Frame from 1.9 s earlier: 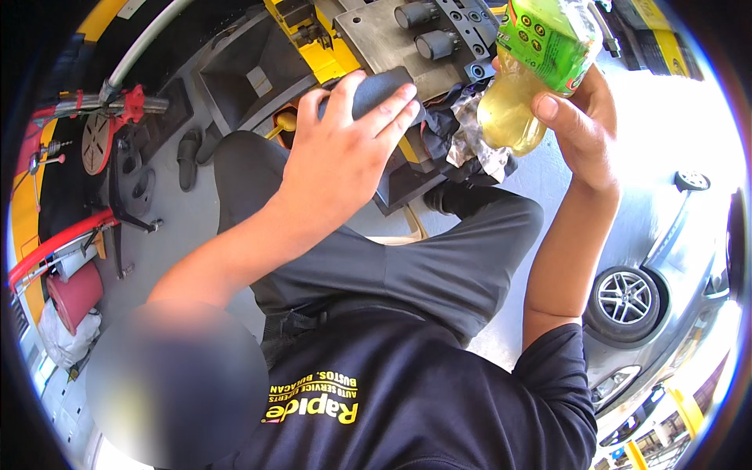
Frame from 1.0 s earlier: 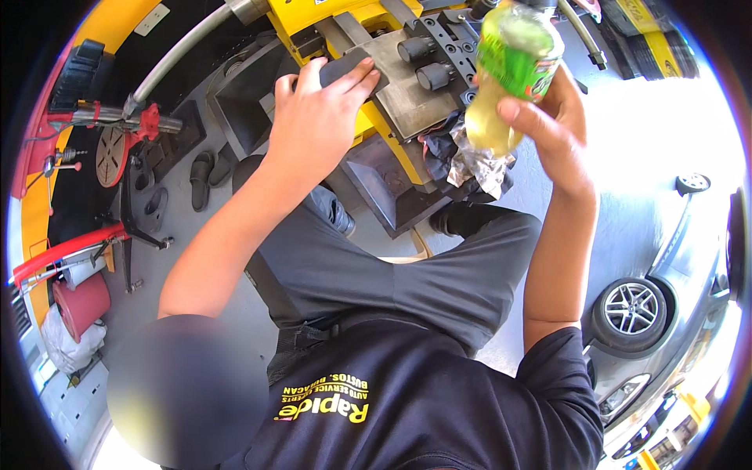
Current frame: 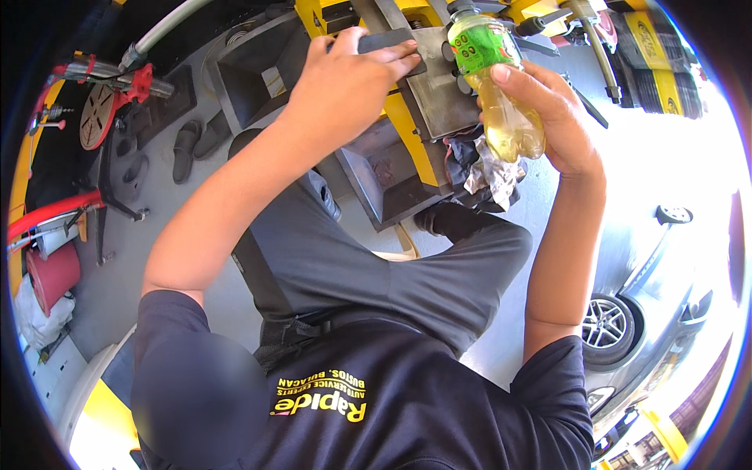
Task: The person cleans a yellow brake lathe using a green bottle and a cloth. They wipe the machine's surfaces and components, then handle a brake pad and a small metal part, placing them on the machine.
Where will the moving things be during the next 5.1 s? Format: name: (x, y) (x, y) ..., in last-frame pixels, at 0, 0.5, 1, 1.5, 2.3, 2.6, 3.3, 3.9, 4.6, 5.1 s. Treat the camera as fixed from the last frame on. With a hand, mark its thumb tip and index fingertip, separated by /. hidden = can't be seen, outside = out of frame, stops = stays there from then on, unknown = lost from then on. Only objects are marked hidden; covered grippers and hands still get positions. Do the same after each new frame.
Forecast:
plastic bottle with green label: (496, 85) (502, 77) (507, 80) (513, 168) (521, 172) (527, 170) (565, 154) (609, 5) outside hidden
dark folded sandpaper: (388, 45) (395, 28) (398, 37) (407, 36) (432, 81) (435, 89) (454, 103) (449, 108) (423, 99) (426, 84)
left hand: (367, 85)/(415, 64) (376, 55)/(424, 39) (370, 64)/(418, 53) (396, 75)/(425, 52) (427, 123)/(457, 106) (440, 127)/(463, 106) (457, 138)/(476, 115) (445, 142)/(467, 115) (408, 134)/(445, 115) (422, 118)/(455, 99)
right hand: (492, 72)/(481, 87) (505, 59)/(489, 76) (512, 65)/(494, 76) (516, 190)/(499, 137) (529, 171)/(511, 171) (535, 172)/(513, 151) (569, 182)/(551, 119) (614, 15)/outside unknown

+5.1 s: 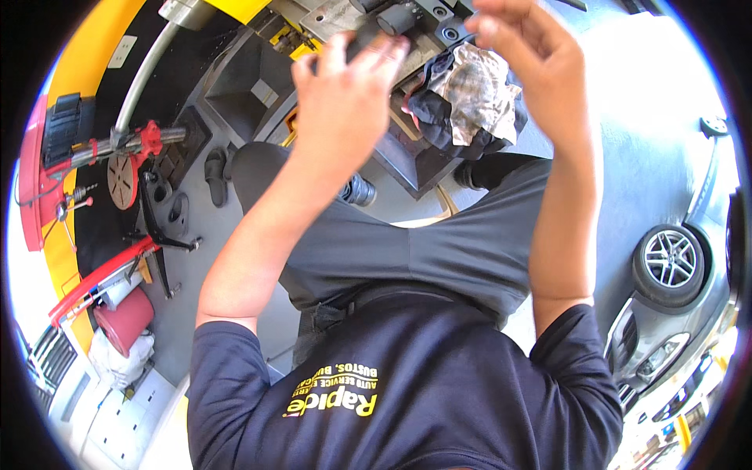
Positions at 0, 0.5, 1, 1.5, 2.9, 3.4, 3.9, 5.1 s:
dark folded sandpaper: (362, 42) (368, 40) (364, 53) (392, 50) (320, 53) (316, 54) (329, 59) (336, 25)
left hand: (374, 76)/(401, 44) (382, 70)/(405, 33) (356, 86)/(402, 47) (395, 83)/(424, 50) (327, 87)/(351, 47) (309, 96)/(351, 52) (330, 102)/(357, 63) (328, 64)/(356, 39)
right hand: (478, 23)/(477, 10) (445, 80)/(454, 54) (433, 80)/(440, 57) (449, 81)/(457, 58) (444, 79)/(449, 56) (443, 78)/(446, 55) (443, 81)/(446, 59) (447, 81)/(450, 60)

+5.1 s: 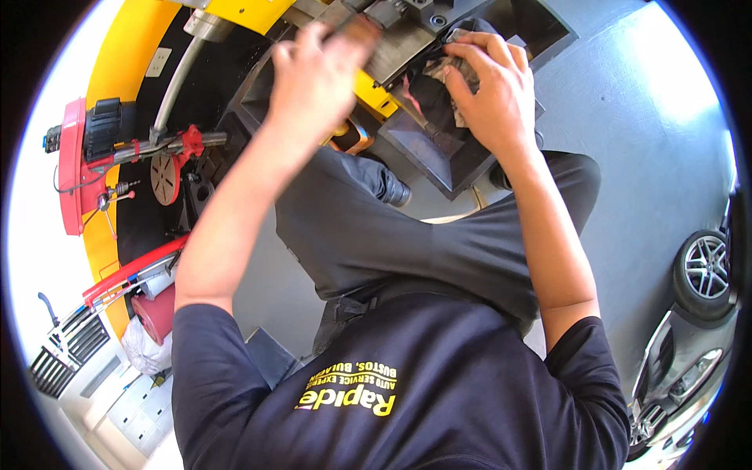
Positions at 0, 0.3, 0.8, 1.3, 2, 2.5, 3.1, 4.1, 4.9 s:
dark folded sandpaper: (343, 28) (332, 20) (336, 27) (345, 49) (343, 44) (397, 88) (416, 58) (421, 75) (451, 46)
bunch of dirty beige and black rags: (444, 80) (444, 80) (444, 80) (444, 80) (444, 80) (444, 80) (444, 80) (444, 80) (467, 111)
left hand: (340, 64)/(365, 39) (330, 46)/(363, 16) (329, 56)/(364, 28) (339, 88)/(370, 51) (369, 87)/(374, 62) (365, 107)/(384, 70) (342, 16)/(351, 1) (373, 3)/outside (457, 133)/(469, 110)
right hand: (452, 69)/(453, 48) (451, 67)/(452, 47) (452, 66)/(451, 45) (451, 66)/(451, 45) (458, 72)/(458, 53) (414, 69)/(399, 52) (445, 64)/(412, 37) (439, 104)/(414, 64) (452, 58)/(436, 33)

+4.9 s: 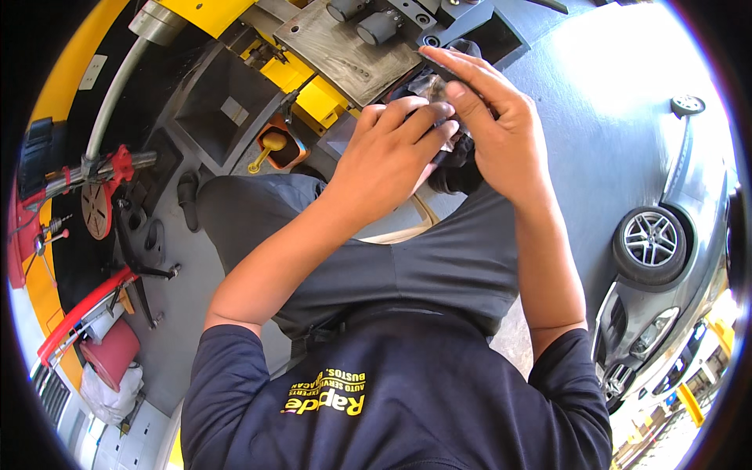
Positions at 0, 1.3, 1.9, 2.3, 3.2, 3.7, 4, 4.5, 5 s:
dark folded sandpaper: (447, 73) (392, 94) (390, 84) (388, 78) (389, 87) (398, 79) (384, 89) (393, 82) (375, 86)
bunch of dirty beige and black rags: (449, 139) (481, 134) (389, 149) stops
left hand: (431, 157)/(446, 136) (407, 181)/(420, 142) (339, 176)/(373, 146) outside outside stops
right hand: (447, 87)/(430, 56) (383, 129)/(381, 99) (398, 106)/(395, 77) (388, 111)/(390, 73) (384, 128)/(374, 101) (407, 103)/(403, 73) (399, 113)/(392, 87) (378, 116)/(371, 89) (365, 117)/(356, 94)

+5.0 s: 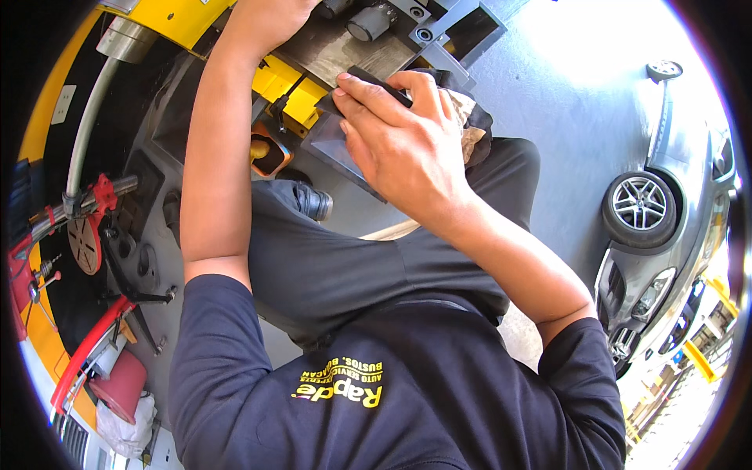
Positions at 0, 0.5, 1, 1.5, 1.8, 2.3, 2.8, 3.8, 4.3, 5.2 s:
dark folded sandpaper: (367, 82) (366, 84) (372, 53) (408, 72) (463, 81) (394, 77) (378, 48) (393, 69) (380, 57) (333, 100)
right hand: (359, 116)/(347, 92) (376, 107)/(372, 78) (386, 74)/(379, 53) (412, 84)/(402, 62) (470, 76)/(442, 63) (400, 94)/(400, 59) (409, 72)/(385, 42) (420, 91)/(395, 62) (409, 74)/(386, 50) (370, 125)/(348, 87)

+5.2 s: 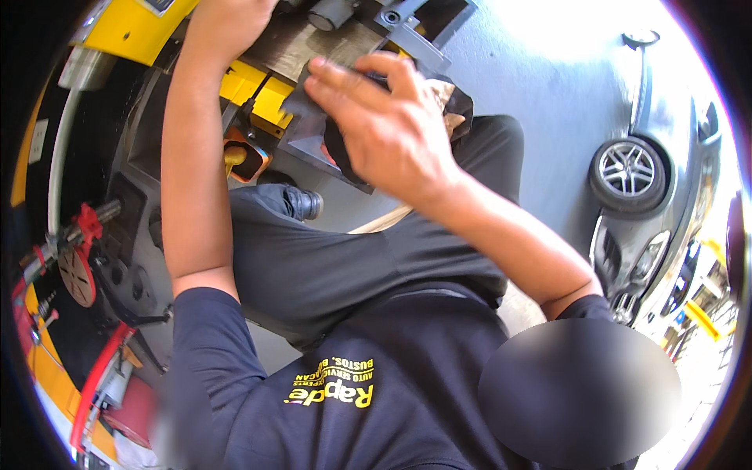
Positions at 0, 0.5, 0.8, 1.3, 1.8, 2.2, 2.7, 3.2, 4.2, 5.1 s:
dark folded sandpaper: (303, 100) (331, 81) (344, 60) (352, 45) (331, 45) (292, 71) (292, 75) (319, 58) (303, 58) (299, 60)
right hand: (344, 121)/(318, 84) (367, 104)/(348, 66) (374, 82)/(360, 45) (369, 71)/(359, 35) (354, 65)/(341, 37) (311, 105)/(297, 73) (314, 106)/(301, 68) (336, 80)/(330, 47) (376, 91)/(375, 48) (361, 80)/(347, 52)

